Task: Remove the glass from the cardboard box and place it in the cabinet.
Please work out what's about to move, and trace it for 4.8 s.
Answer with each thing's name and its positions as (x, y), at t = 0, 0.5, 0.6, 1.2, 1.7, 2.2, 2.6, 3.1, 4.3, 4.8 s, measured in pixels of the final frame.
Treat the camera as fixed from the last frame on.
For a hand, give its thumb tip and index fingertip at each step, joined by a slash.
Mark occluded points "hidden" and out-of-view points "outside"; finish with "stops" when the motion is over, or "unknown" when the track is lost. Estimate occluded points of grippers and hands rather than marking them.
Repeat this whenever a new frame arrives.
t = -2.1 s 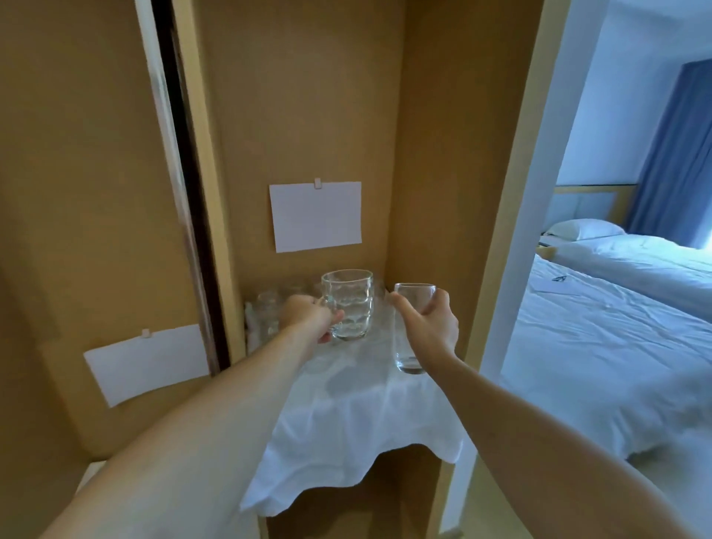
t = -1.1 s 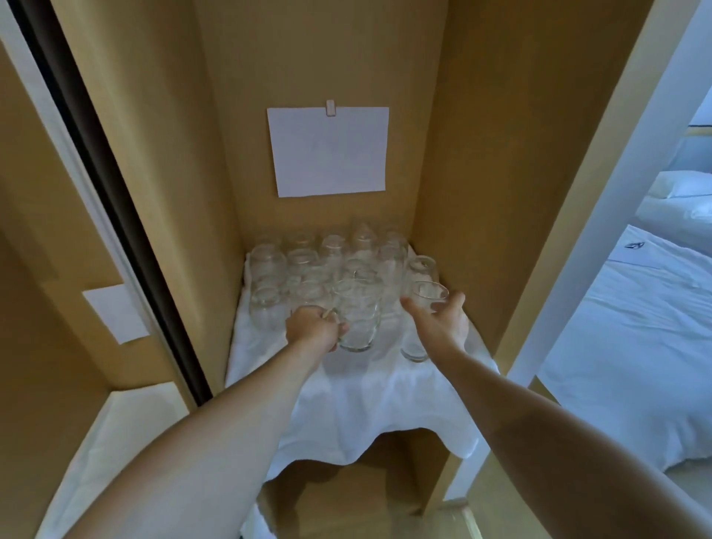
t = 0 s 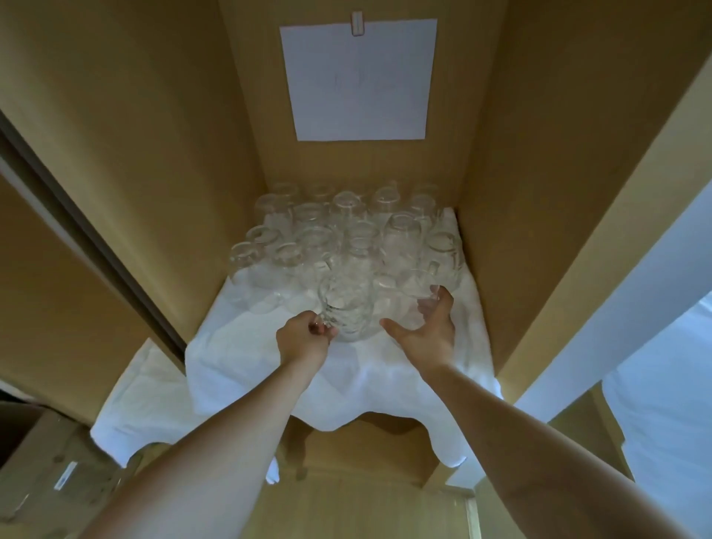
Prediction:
dimpled glass mug: (347, 306) (352, 307) (353, 306) (356, 305) (354, 305) (351, 306) (352, 307) (352, 308) (369, 318) (394, 309)
tall clear glass: (415, 306) (413, 302) (415, 301) (412, 287) (396, 273) (397, 273) (398, 273) (399, 267) (395, 263) (395, 263)
left hand: (331, 331)/(317, 337) (336, 326)/(323, 337) (337, 326)/(324, 332) (335, 324)/(321, 329) (331, 323)/(320, 330) (331, 325)/(318, 333) (335, 328)/(323, 339) (331, 329)/(321, 343) (345, 335)/(329, 340) (379, 329)/(359, 331)
right hand: (378, 317)/(429, 286) (386, 327)/(429, 285) (392, 320)/(436, 274) (420, 304)/(413, 270) (398, 288)/(396, 243) (401, 301)/(424, 248) (402, 316)/(421, 267) (396, 274)/(403, 244) (404, 318)/(396, 334) (396, 334)/(395, 315)

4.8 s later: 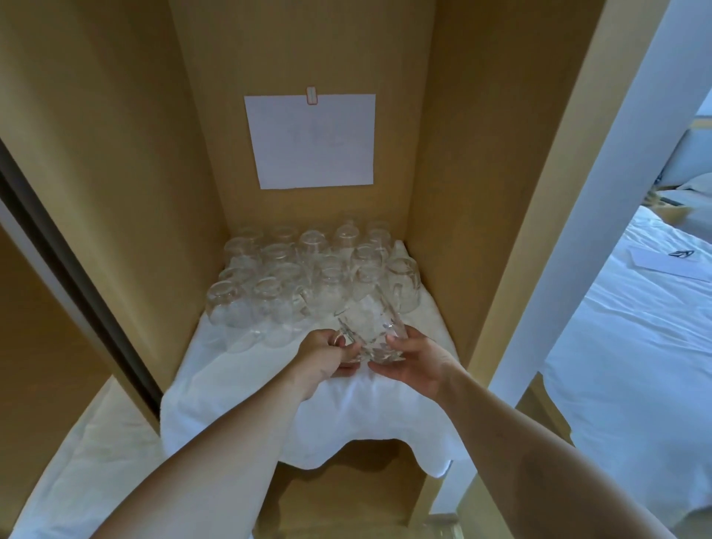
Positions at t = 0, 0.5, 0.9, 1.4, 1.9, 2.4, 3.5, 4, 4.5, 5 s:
dimpled glass mug: (372, 326) (375, 340) (377, 336) (330, 334) (312, 332) stops
left hand: (362, 344)/(345, 348) (344, 361)/(325, 342) (332, 360)/(316, 340) (303, 363)/(293, 350) (281, 360)/(273, 345) (278, 336)/(271, 319) (261, 244)/(261, 237) (260, 232)/(252, 225) (266, 241)/(256, 226) (263, 244)/(257, 232)
right hand: (381, 342)/(374, 331) (366, 342)/(395, 308) (361, 344)/(386, 296) (312, 344)/(330, 292) (292, 340)/(308, 292) (290, 337)/(309, 289) (278, 243)/(288, 230) (273, 233)/(283, 221) (274, 249)/(275, 230) (280, 252)/(277, 239)

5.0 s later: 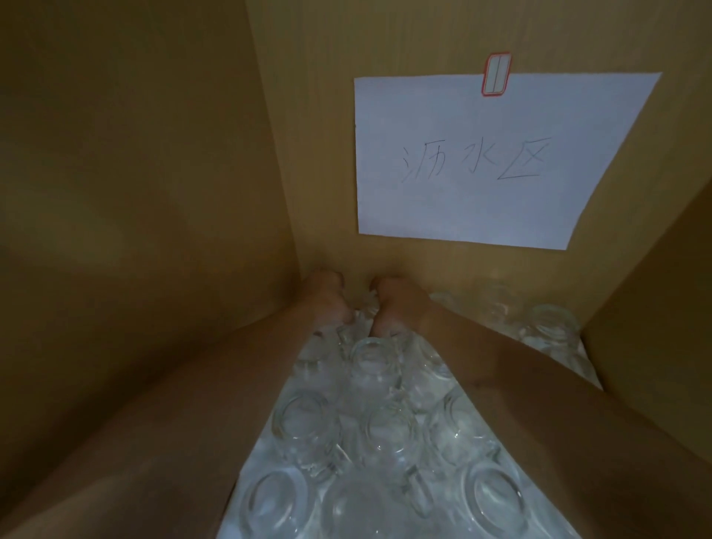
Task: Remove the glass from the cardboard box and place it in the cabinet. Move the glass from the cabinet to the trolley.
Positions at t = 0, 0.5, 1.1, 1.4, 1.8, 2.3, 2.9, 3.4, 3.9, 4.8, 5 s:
dimpled glass mug: (333, 315) (332, 290) (314, 208) (293, 237) outside hidden hidden hidden hidden hidden hidden
dimpled glass mug: (387, 316) (396, 297) (443, 258) (517, 317) outside hidden hidden hidden hidden hidden hidden
left hand: (350, 323)/(343, 294) (348, 291)/(344, 253) (346, 200)/(303, 137) (293, 205)/(230, 163) unknown
right hand: (374, 339)/(370, 307) (372, 319)/(377, 273) (414, 259)/(470, 213) (532, 306)/(579, 293) outside unknown

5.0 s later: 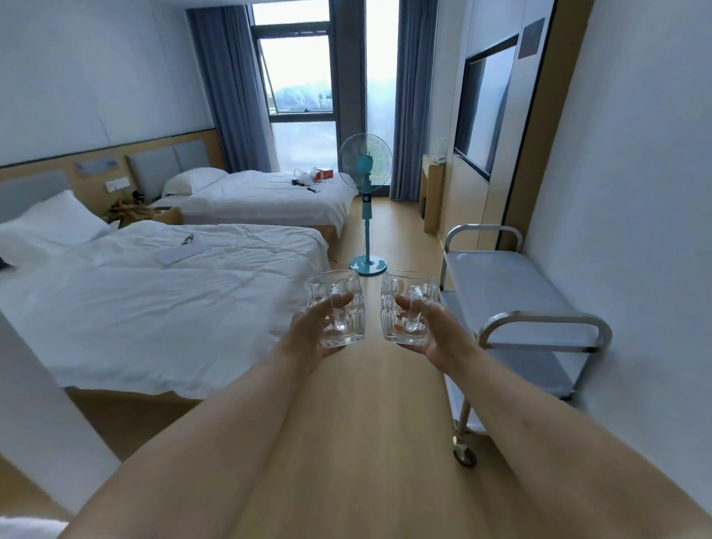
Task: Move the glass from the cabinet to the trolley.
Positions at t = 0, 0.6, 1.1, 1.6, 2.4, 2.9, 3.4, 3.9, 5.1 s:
dimpled glass mug: (337, 309) (340, 262) (338, 242) (363, 228) (405, 220) (432, 216) (456, 227) (490, 232) (504, 246)
dimpled glass mug: (408, 308) (389, 270) (377, 250) (395, 234) (430, 231) (451, 235) (471, 244) (506, 256) (516, 265)
left hand: (357, 299)/(349, 299) (352, 254)/(348, 257) (347, 237)/(349, 242) (371, 224)/(373, 230) (412, 214)/(413, 224) (437, 212)/(440, 222) (462, 221)/(462, 233) (498, 229)/(495, 238) (494, 250)/(505, 242)
right hand: (392, 304)/(398, 294) (378, 262)/(378, 262) (366, 241)/(369, 241) (384, 225)/(389, 230) (424, 222)/(426, 225) (443, 221)/(453, 233) (465, 227)/(473, 242) (498, 241)/(508, 253) (498, 256)/(524, 259)

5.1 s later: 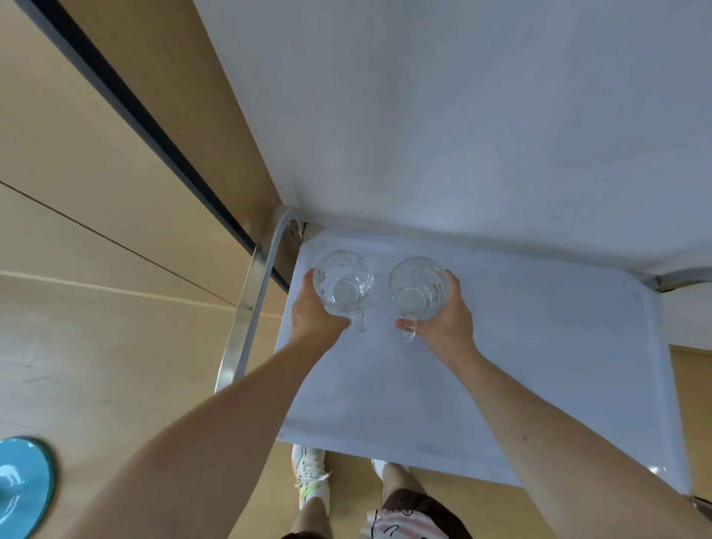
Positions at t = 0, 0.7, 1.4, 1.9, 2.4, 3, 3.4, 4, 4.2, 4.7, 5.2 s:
dimpled glass mug: (343, 282) (340, 267) (331, 233) (330, 238) (331, 238) hidden hidden hidden hidden hidden hidden
dimpled glass mug: (418, 289) (422, 287) (395, 244) (382, 245) (382, 244) (386, 257) (386, 257) hidden hidden hidden hidden
left hand: (348, 314)/(328, 272) (358, 292)/(314, 242) (362, 251)/(304, 224) (356, 261)/(302, 224) (354, 264)/(304, 218) (376, 254)/(342, 178) (493, 297)/(478, 169) unknown
right hand: (391, 324)/(431, 273) (384, 301)/(449, 273) (384, 273)/(406, 219) (379, 276)/(393, 214) (378, 277)/(404, 207) (395, 283)/(445, 203) (495, 345)/(619, 272) unknown

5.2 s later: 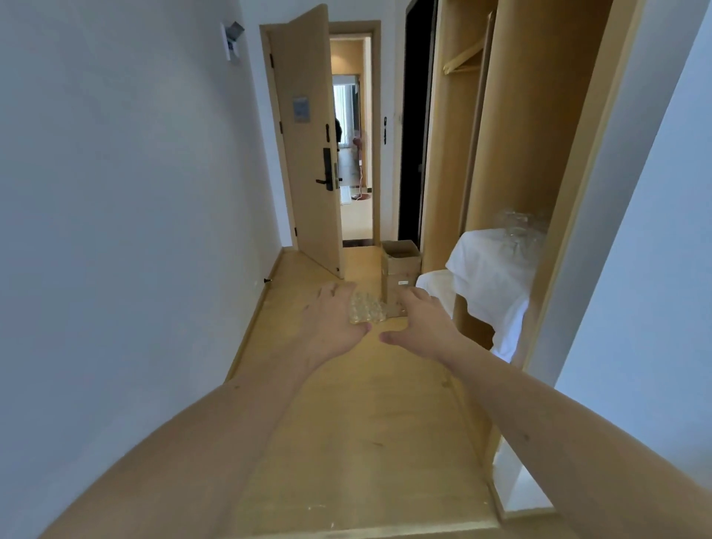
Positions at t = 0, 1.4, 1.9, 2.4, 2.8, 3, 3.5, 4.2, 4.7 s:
left hand: (370, 324)/(352, 282) (407, 233)/(402, 219) (429, 215)/(427, 205) (468, 208)/(471, 202) (515, 205)/(521, 197) (540, 204)/(548, 194) (584, 211)/(596, 201) (609, 229)/(616, 230) (599, 237)/(617, 237)
right hand: (376, 335)/(394, 287) (414, 239)/(425, 226) (432, 223)/(446, 213) (471, 212)/(487, 203) (517, 209)/(536, 202) (539, 211)/(560, 205) (588, 216)/(617, 212) (616, 228)/(640, 228) (615, 231)/(642, 227)

